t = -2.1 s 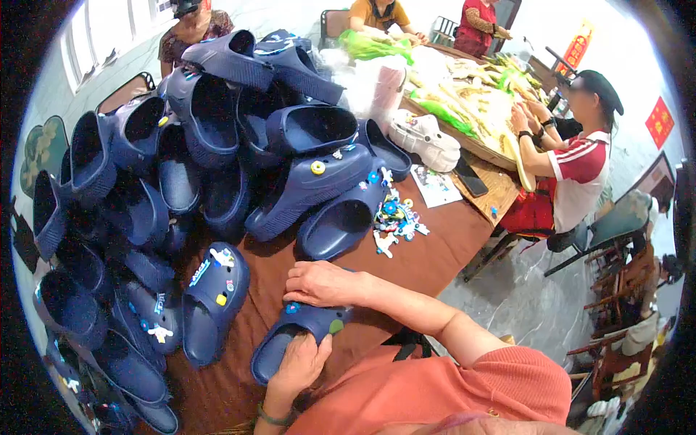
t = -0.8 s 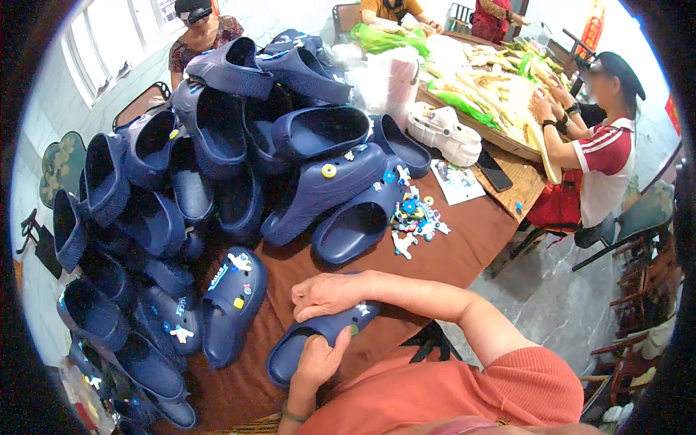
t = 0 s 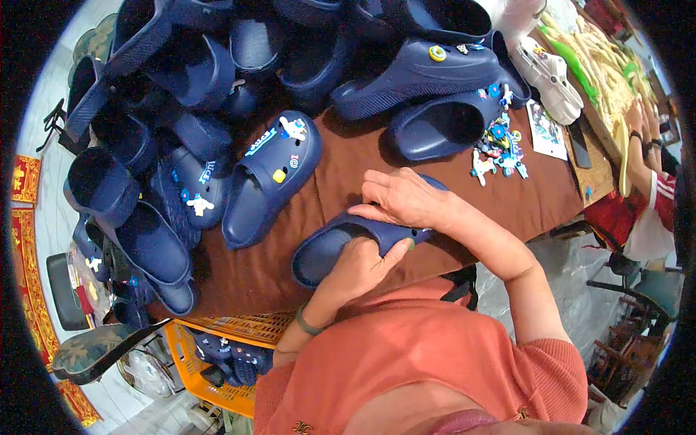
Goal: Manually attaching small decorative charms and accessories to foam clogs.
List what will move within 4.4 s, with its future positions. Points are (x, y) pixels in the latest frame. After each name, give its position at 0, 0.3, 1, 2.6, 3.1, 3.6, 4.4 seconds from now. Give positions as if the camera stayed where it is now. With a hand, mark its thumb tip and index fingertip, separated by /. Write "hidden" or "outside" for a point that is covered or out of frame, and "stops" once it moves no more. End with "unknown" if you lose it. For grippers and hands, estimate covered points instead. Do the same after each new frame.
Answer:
navy foam clog: (368, 233) (365, 231) (374, 224) (371, 216) stops
green leaf-shaped charm: (410, 245) (409, 245) (402, 238) (404, 227) (403, 231) (425, 213) (458, 185)
small white figure charm: (420, 231) (419, 226) (418, 216) (468, 164) (481, 184) stops
left hand: (407, 243)/(396, 243) (404, 245)/(393, 244) (399, 239)/(389, 250) (376, 215)/(371, 233) (376, 229)/(379, 227) (368, 217)/(363, 245) (366, 219)/(377, 223)
right hand: (356, 215)/(374, 198) (358, 213)/(376, 198) (451, 179)/(458, 174) (473, 160)/(457, 157) (394, 250)/(396, 210) (388, 230)/(390, 210) (444, 186)/(460, 180)

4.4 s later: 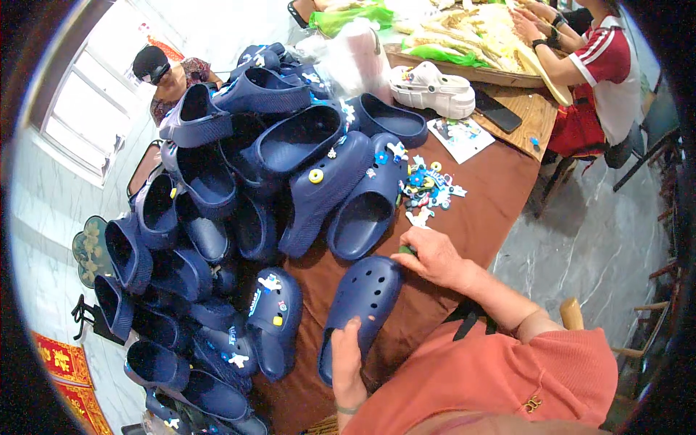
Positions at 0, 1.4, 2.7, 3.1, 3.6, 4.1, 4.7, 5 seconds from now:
navy foam clog: (359, 312) (351, 321) (364, 327) (368, 327) (362, 327) (361, 327) (369, 331) (369, 329)
large white long-eared charm: (419, 219) (419, 219) (392, 293) (395, 298) (387, 291) (388, 291) (397, 300) (399, 296)
left hand: (352, 319)/(365, 316) (361, 335)/(354, 322) (392, 340)/(394, 337) (402, 347)/(396, 336) (384, 333)/(389, 335) (385, 331)/(388, 332) (401, 346)/(396, 340) (398, 345)/(394, 342)
right hand: (394, 260)/(405, 245) (431, 199)/(425, 190) (400, 291)/(391, 267) (403, 296)/(392, 273) (398, 292)/(391, 269) (406, 290)/(399, 280) (406, 304)/(387, 273) (409, 297)/(385, 271)

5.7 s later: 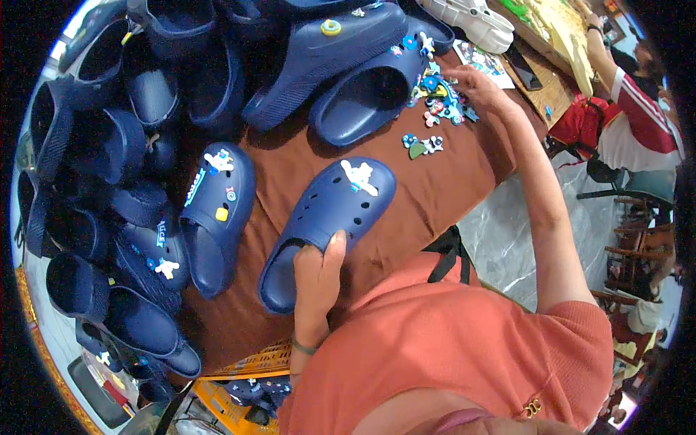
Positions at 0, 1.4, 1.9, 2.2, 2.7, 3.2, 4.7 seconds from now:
yellow ring charm: hidden (425, 109) (430, 121) (431, 130) (382, 200) (374, 202) (363, 208)
left hand: (334, 232)/(340, 243) (336, 237)/(334, 257) (345, 237)/(346, 247) (358, 239)/(345, 247) (359, 237)/(350, 242) (364, 244)/(351, 241) (352, 247)/(334, 240)
right hand: (455, 88)/(442, 77) (433, 109)/(420, 93) (430, 124)/(421, 107) (428, 137)/(426, 118) (394, 203)/(387, 195) (403, 221)/(380, 201) (361, 222)/(370, 204)

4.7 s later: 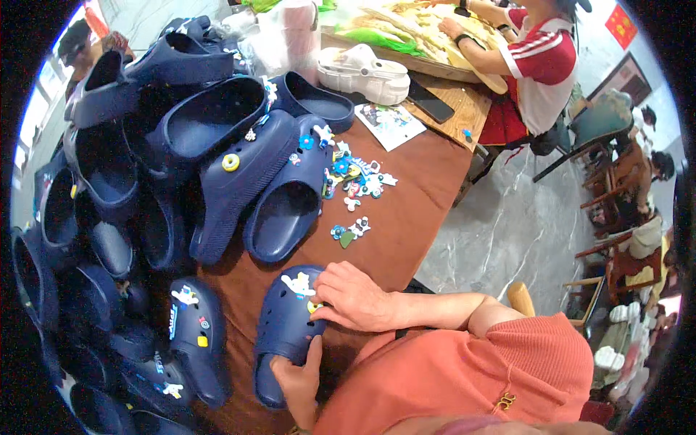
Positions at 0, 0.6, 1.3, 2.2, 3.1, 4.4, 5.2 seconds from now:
yellow ring charm: (314, 308) (311, 310) (316, 310) (317, 307) (329, 284) (313, 309) (314, 311)
left hand: (319, 340)/(303, 337) (316, 339)/(298, 338) (317, 337)/(303, 334) (318, 335)/(310, 335) (328, 330)/(318, 340) (318, 338)/(312, 337) (315, 334)/(308, 334)
right hand: (317, 319)/(319, 303) (319, 322)/(310, 309) (323, 321)/(314, 309) (325, 314)/(312, 299) (335, 285)/(322, 280) (331, 314)/(328, 308) (321, 319)/(316, 308)

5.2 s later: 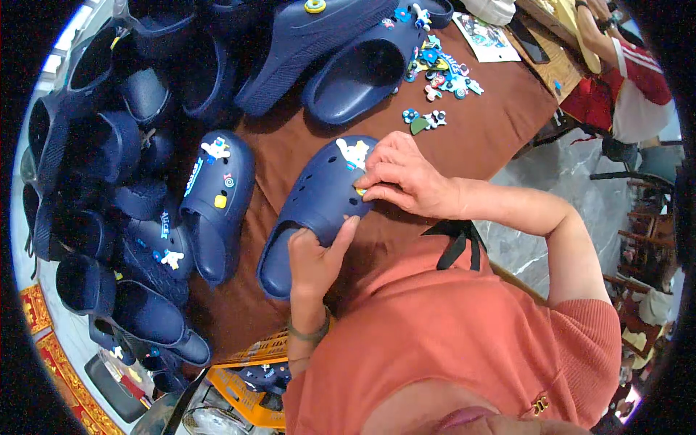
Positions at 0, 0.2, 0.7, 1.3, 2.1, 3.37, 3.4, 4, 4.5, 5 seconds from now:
navy foam clog: (318, 211) (324, 213) (321, 212) (317, 215) (317, 210) (342, 229) (342, 228) (332, 233) (329, 235) (346, 226)
green leaf-shaped charm: (418, 125) (418, 125) (418, 125) (418, 125) (418, 125) (418, 125) (417, 126) (355, 187) (348, 194) (354, 192)
large white long-eared charm: (353, 153) (356, 153) (360, 152) (356, 153) (350, 151) (408, 193) (408, 193) hidden hidden (405, 193)
yellow ring charm: (362, 191) (368, 184) (374, 182) (370, 180) (359, 181) (406, 228) stops
pink and white lollipop charm: (432, 92) (423, 105) (397, 144) (357, 204) (344, 212) (383, 250) (384, 250) (387, 247) (387, 245) (379, 250)
left hand: (352, 219)/(344, 219) (353, 219)/(343, 218) (360, 220)/(348, 223) (354, 226)/(343, 219) (352, 221)/(336, 216) (382, 256)/(359, 254) (383, 256)/(362, 252) (382, 257)/(362, 257) (383, 254)/(361, 251) (379, 257)/(363, 253)
right hand: (366, 203)/(365, 188) (399, 157)/(398, 145) (441, 91)/(431, 82) (380, 210)/(361, 205) (378, 217)/(348, 209) (432, 124)/(419, 110) (429, 125)/(416, 111) (368, 190)/(361, 178) (364, 215)/(363, 193) (408, 156)/(405, 150)

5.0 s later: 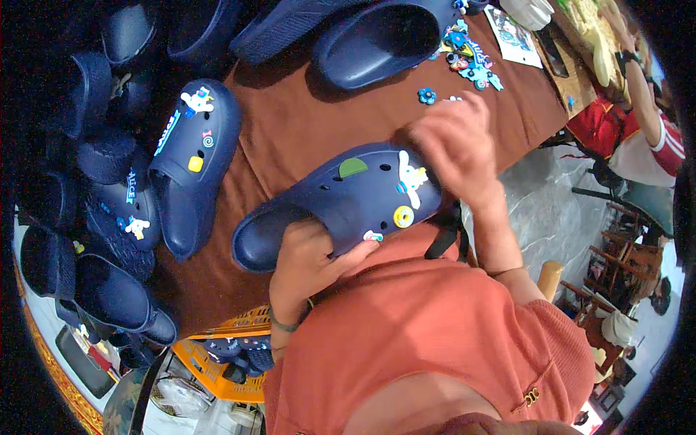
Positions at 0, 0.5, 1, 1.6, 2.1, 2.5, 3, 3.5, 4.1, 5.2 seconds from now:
navy foam clog: (339, 206) (336, 204) (319, 213) (314, 218) (314, 219) (322, 211) (320, 212) (319, 212) (326, 208) (320, 210)
green leaf-shaped charm: (352, 167) (354, 165) hidden hidden hidden (361, 161) (347, 162) (344, 158) (341, 152) (353, 169)
small white figure charm: (455, 100) (449, 104) (343, 174) (330, 184) (328, 187) (336, 178) (333, 176) (329, 175) (335, 175) (337, 179)
left hand: (372, 245)/(355, 237) (367, 241)/(356, 237) (375, 240)/(363, 224) (380, 244)/(348, 243) (380, 245)/(350, 243) (377, 242)/(362, 229) (381, 239)/(347, 239) (380, 235)/(347, 236) (371, 243)/(361, 220) (377, 246)/(358, 232)
right hand: (420, 139)/(418, 131) (451, 110)/(452, 96) (359, 177)/(351, 164) (350, 188)/(339, 176) (349, 192)/(338, 178) (368, 149)/(357, 138) (355, 166)/(350, 151) (355, 157)/(354, 147) (344, 143)/(350, 136) (397, 184)/(360, 161)

